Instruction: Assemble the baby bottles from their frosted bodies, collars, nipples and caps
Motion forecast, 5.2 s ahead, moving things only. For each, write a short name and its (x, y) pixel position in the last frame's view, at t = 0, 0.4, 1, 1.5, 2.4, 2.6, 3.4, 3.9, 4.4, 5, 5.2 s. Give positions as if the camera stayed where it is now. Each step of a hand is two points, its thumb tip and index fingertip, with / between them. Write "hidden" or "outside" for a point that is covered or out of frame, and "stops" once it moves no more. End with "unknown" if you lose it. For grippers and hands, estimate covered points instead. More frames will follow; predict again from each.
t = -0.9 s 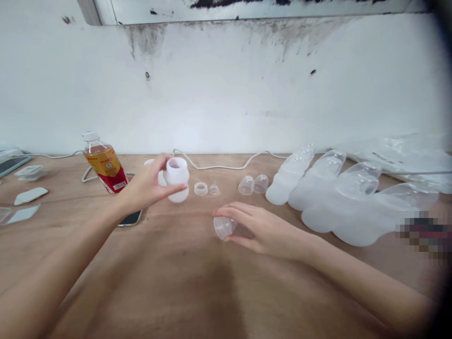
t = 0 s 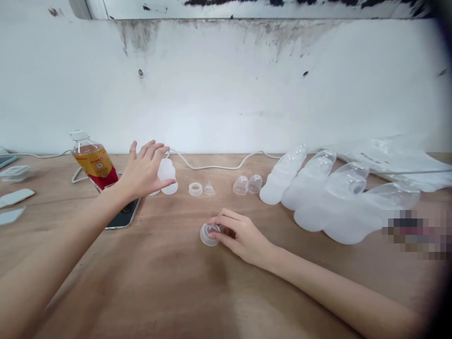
frosted bottle body: (274, 187) (274, 187) (274, 187) (274, 187) (274, 187) (274, 187) (279, 188) (278, 195) (219, 225) (180, 245) (176, 231)
translucent collar ring: (209, 235) (203, 224) hidden hidden hidden hidden (185, 189) stops
translucent collar ring: hidden hidden hidden hidden hidden hidden hidden hidden hidden (184, 222) (177, 204)
clear silicone nipple: (214, 228) (213, 223) (222, 190) (214, 188) (227, 188) stops
clear silicone nipple: (209, 189) (209, 189) (209, 189) (209, 189) (209, 189) (209, 189) (229, 189) (218, 189) (216, 189) stops
clear silicone nipple: hidden hidden hidden hidden hidden hidden hidden hidden hidden (188, 214) (178, 196)
clear dome cap: (290, 162) (290, 162) (290, 162) (290, 162) hidden hidden (288, 160) (289, 165) (232, 200) (265, 175) (259, 201)
left hand: (176, 179)/(171, 151) (215, 235)/(212, 221) (185, 197)/(193, 188) (194, 197)/(203, 189) (191, 194)/(198, 186) (191, 197)/(198, 187) (231, 189)/(227, 188) (218, 191)/(225, 188) (237, 226)/(234, 201) (202, 232)/(196, 222) (188, 214)/(185, 211)
right hand: (212, 232)/(207, 228) (211, 216)/(207, 217) (223, 188)/(223, 182) (214, 183)/(212, 185) (226, 173)/(214, 168) (259, 152)/(253, 142) (283, 172)/(284, 158) (285, 178)/(280, 166) (224, 187)/(232, 200) (269, 170)/(267, 180) (257, 194)/(266, 197)

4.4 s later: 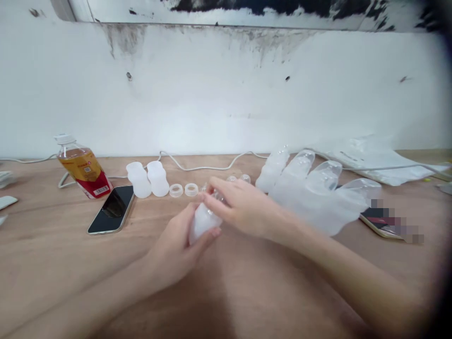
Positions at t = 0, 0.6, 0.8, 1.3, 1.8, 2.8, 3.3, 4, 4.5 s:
frosted bottle body: (202, 224) (167, 245) (164, 231) (194, 230) (184, 237) (129, 200) (131, 195) stops
translucent collar ring: hidden (169, 223) (163, 206) (210, 221) (206, 237) (203, 223) (199, 228) (185, 211) (187, 204)
clear silicone nipple: hidden (172, 215) (163, 198) (216, 216) (220, 238) (211, 222) (208, 228) (212, 195) (207, 199)
clear dome cap: (215, 200) (247, 175) (245, 199) (247, 194) stops
left hand: (219, 224)/(217, 200) (187, 232)/(183, 222) (174, 215)/(172, 212) (193, 241)/(190, 228) (179, 245)/(187, 232) (136, 208)/(129, 197) (138, 213)/(123, 194) (188, 217)/(191, 205) (184, 216)/(192, 202)
right hand: (206, 188)/(216, 199) (250, 169)/(249, 179) (243, 192)/(251, 195) (202, 237)/(206, 217) (212, 248)/(186, 219) (203, 231)/(205, 215) (200, 237)/(202, 220) (210, 190)/(212, 192) (209, 201)/(208, 196)

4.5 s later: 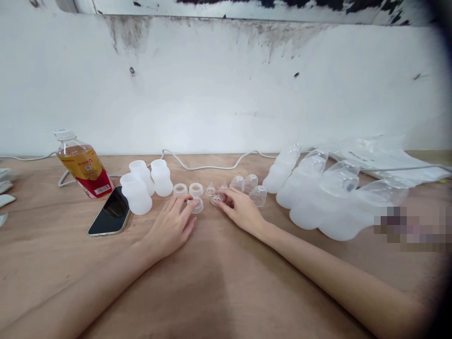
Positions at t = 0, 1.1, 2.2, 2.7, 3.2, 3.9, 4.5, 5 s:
frosted bottle body: (309, 211) (309, 211) hidden (188, 247) (192, 244) (179, 226) (194, 251) (193, 239)
translucent collar ring: hidden hidden hidden hidden (203, 243) (190, 223) (209, 248) (203, 232)
clear silicone nipple: hidden hidden hidden hidden (214, 241) (205, 218) (221, 243) (215, 228)
clear dome cap: hidden hidden hidden (228, 241) (232, 229) (243, 197) stops
left hand: (192, 217)/(200, 202) (195, 219)/(202, 204) (198, 224)/(207, 202) (223, 262)/(218, 235) (222, 262)/(214, 225) (210, 233)/(199, 210) (210, 253)/(217, 237) (203, 244)/(207, 219)

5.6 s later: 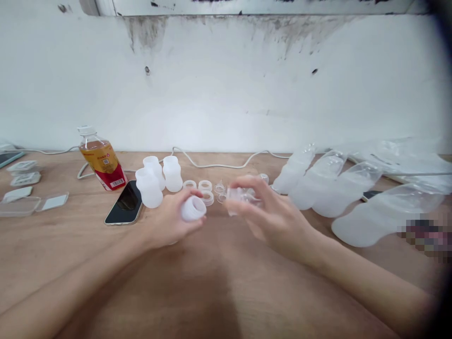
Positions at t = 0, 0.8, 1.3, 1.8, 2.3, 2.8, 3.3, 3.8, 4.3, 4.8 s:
frosted bottle body: (191, 209) (174, 189) (172, 187) stops
translucent collar ring: (234, 201) (219, 242) (220, 241) (219, 237) (195, 211) (191, 205) (192, 197) stops
clear silicone nipple: (246, 198) (218, 233) (219, 230) (221, 228) (237, 209) (236, 212) (236, 203) (237, 201) stops
left hand: (204, 217)/(203, 199) (186, 185)/(174, 170) (179, 179)/(171, 167) (228, 248)/(224, 226) (194, 217)/(196, 205) (190, 220)/(199, 213) (192, 220)/(198, 208) (211, 225)/(216, 203) stops
right hand: (239, 211)/(221, 206) (214, 230)/(221, 234) (221, 224)/(219, 227) (223, 222)/(216, 217) (231, 208)/(236, 200) (238, 220)/(236, 217) (240, 219)/(234, 211) (239, 217)/(234, 208) (238, 216)/(232, 203) (271, 181)/(265, 167)

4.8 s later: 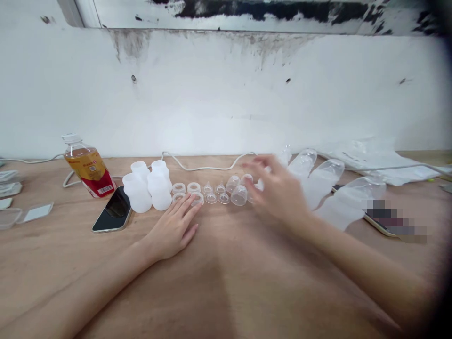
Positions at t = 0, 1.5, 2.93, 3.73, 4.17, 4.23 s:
frosted bottle body: hidden (199, 250) (193, 246) (193, 237) (167, 237) (160, 225)
translucent collar ring: hidden (210, 249) (215, 250) (208, 238) (220, 230) (215, 226)
clear silicone nipple: hidden (221, 248) (226, 253) (218, 236) (230, 227) (225, 223)
clear dome cap: (303, 164) (239, 240) (248, 208) stops
left hand: (196, 224)/(203, 204) (220, 272)/(226, 229) (219, 263)/(216, 226) (205, 257)/(209, 213) (182, 261)/(181, 231) (178, 246)/(172, 222)
right hand: (250, 180)/(245, 168) (238, 247)/(235, 230) (215, 265)/(211, 241) (230, 230)/(222, 239) (237, 222)/(231, 230) (235, 218)/(230, 225)

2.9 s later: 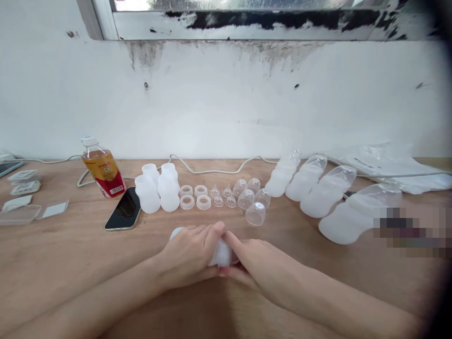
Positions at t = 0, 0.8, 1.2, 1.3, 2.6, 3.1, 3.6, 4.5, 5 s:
frosted bottle body: (201, 248) (201, 238) (178, 237) (171, 225) (142, 209) stops
capped frosted baby bottle: (355, 216) (355, 216) (355, 216) (355, 216) (355, 216) (355, 216) (355, 216) (355, 216) (352, 227)
translucent collar ring: (224, 252) (216, 239) (229, 232) (225, 229) (219, 244) (211, 230) (208, 217) stops
clear silicone nipple: (234, 256) (227, 239) (240, 230) (234, 226) (219, 235) (219, 221) (225, 213) stops
left hand: (228, 266)/(225, 228) (213, 259)/(218, 215) (192, 261)/(190, 232) (188, 246)/(182, 222) (152, 215)/(132, 196) (213, 250)/(214, 232) (204, 233)/(210, 217) (203, 233)/(210, 214) (214, 245)/(224, 218)
right hand: (224, 267)/(220, 244) (239, 233)/(231, 242) (246, 225)/(240, 233) (243, 222)/(238, 228) (228, 238)/(218, 239) (224, 228)/(215, 215) (228, 216)/(221, 201) (233, 203)/(235, 182) (349, 204)/(399, 210)

